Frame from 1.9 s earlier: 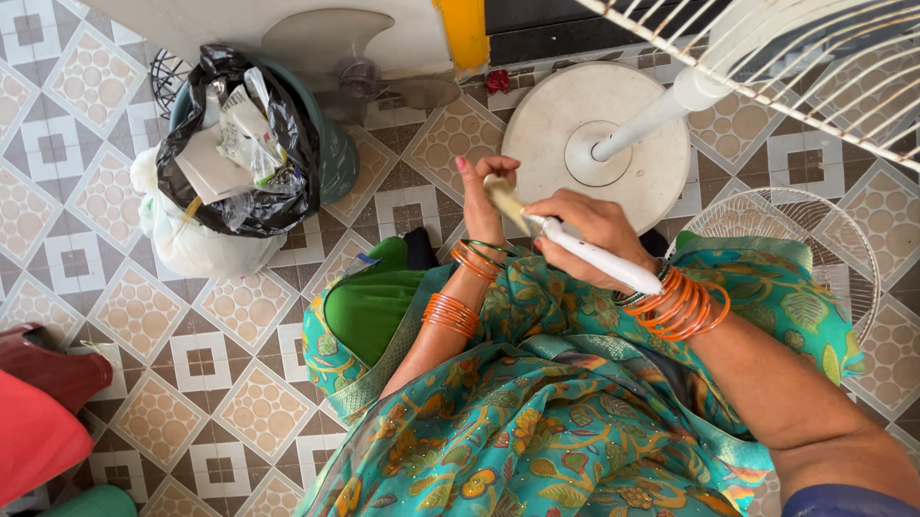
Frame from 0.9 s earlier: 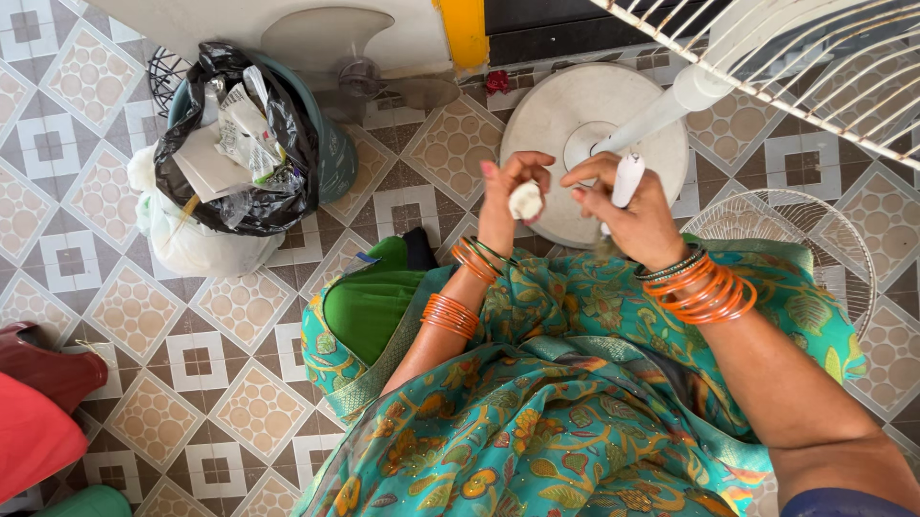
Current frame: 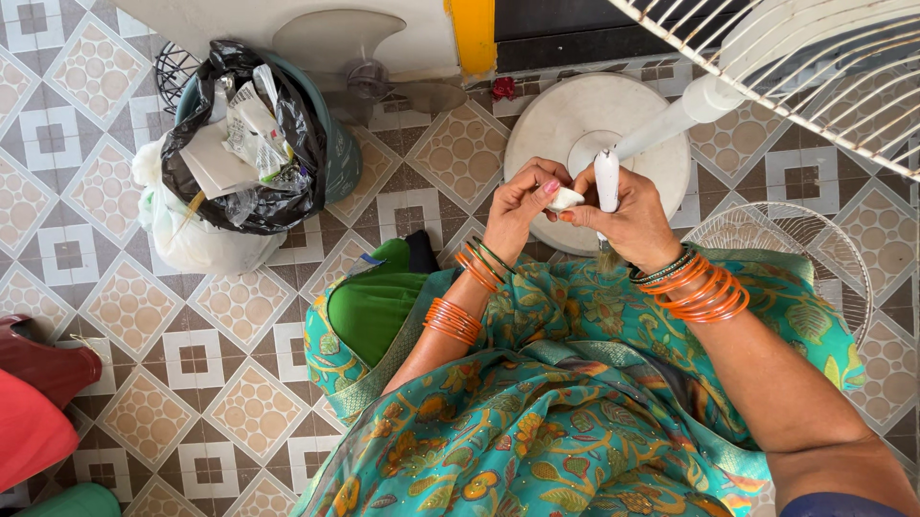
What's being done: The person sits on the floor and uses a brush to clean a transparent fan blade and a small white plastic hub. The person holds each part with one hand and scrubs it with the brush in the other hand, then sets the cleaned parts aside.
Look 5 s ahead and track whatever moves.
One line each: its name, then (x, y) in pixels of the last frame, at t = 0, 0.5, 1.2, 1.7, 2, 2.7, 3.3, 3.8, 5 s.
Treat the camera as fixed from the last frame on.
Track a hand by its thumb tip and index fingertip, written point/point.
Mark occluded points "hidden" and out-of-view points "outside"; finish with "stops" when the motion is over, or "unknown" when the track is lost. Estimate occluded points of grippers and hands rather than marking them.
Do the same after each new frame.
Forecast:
white-handled paint brush: (607, 201) (622, 198) (636, 189) (661, 173) (654, 178) (621, 207) (621, 216) (637, 210) (620, 210)
small white plastic hub: (565, 198) (569, 188) (573, 189) (532, 186) (520, 187) (512, 189) (511, 194) (516, 194) (514, 184)
left hand: (554, 183)/(564, 194) (564, 200)/(570, 184) (573, 201)/(571, 178) (533, 175)/(535, 167) (499, 159)/(537, 164) (494, 159)/(523, 164) (484, 162)/(520, 171) (500, 160)/(518, 177) (491, 156)/(518, 172)
right hand: (567, 215)/(575, 194) (581, 198)/(584, 183) (592, 185)/(591, 180) (627, 164)/(616, 159) (610, 182)/(615, 142) (583, 210)/(583, 176) (583, 218)/(579, 188) (593, 204)/(599, 170) (582, 204)/(589, 178)

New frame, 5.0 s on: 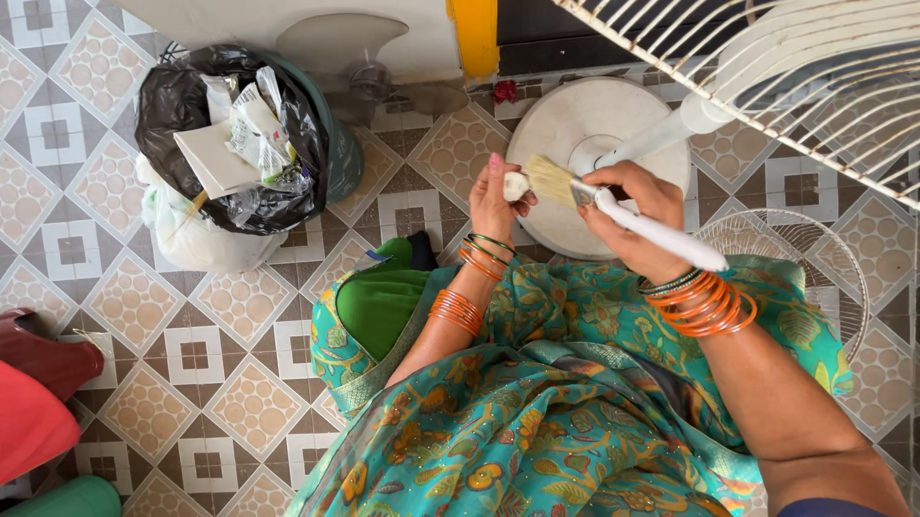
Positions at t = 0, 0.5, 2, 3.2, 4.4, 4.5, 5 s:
white-handled paint brush: (618, 213) (606, 225) (609, 210) (621, 194) (622, 202) stops
small white plastic hub: (515, 185) (500, 186) (516, 200) hidden (525, 205) stops
left hand: (491, 158)/(518, 174) (512, 168)/(506, 169) (485, 161)/(533, 198) (505, 170)/(536, 190) (502, 166)/(538, 197) (492, 160)/(532, 193) (503, 162)/(541, 194)
right hand: (582, 206)/(588, 180) (567, 225)/(571, 202) (575, 218)/(574, 198) (587, 199)/(583, 185) (584, 216)/(583, 198) (584, 225)/(581, 209) (578, 215)/(578, 197)

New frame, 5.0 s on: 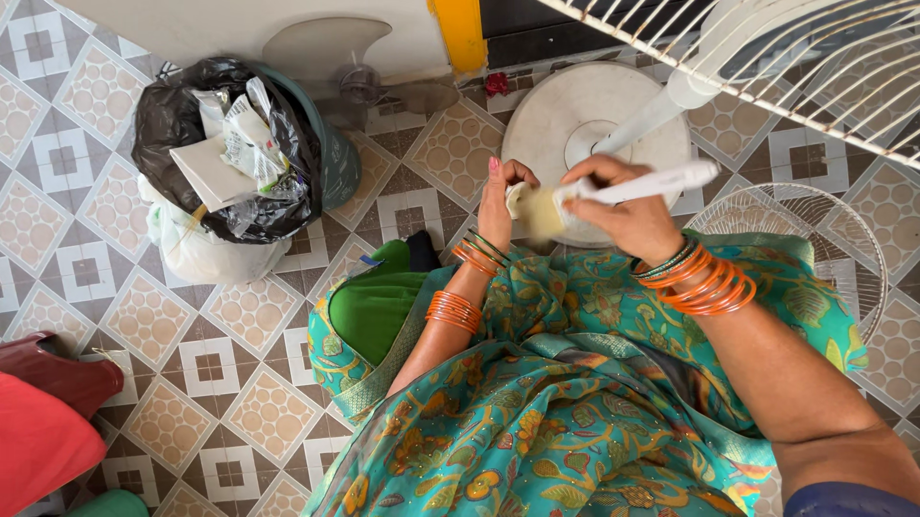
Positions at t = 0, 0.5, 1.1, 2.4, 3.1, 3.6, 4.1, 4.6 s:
white-handled paint brush: (607, 195) (611, 201) (605, 206) (597, 201) (626, 191) (611, 184) (605, 199) (606, 198)

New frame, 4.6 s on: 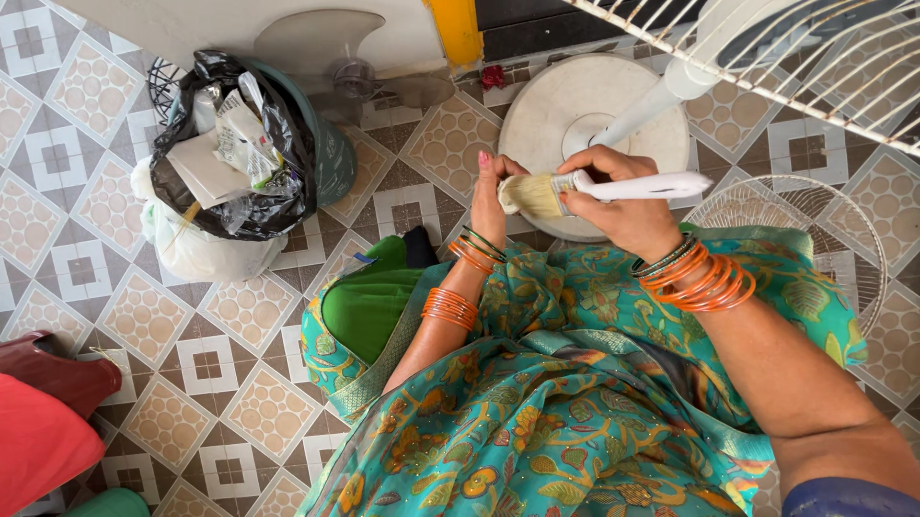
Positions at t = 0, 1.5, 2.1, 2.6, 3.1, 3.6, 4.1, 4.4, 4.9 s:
white-handled paint brush: (604, 191) (603, 187) (599, 204) (582, 217) (575, 211) (584, 213) (582, 207) (581, 212) (593, 204)
right hand: (565, 197)/(569, 177) (561, 198)/(556, 178) (562, 207)/(561, 188) (552, 217)/(549, 199) (549, 211)/(545, 190) (553, 216)/(548, 196) (550, 206)/(549, 186) (549, 213)/(547, 192) (555, 198)/(557, 178)

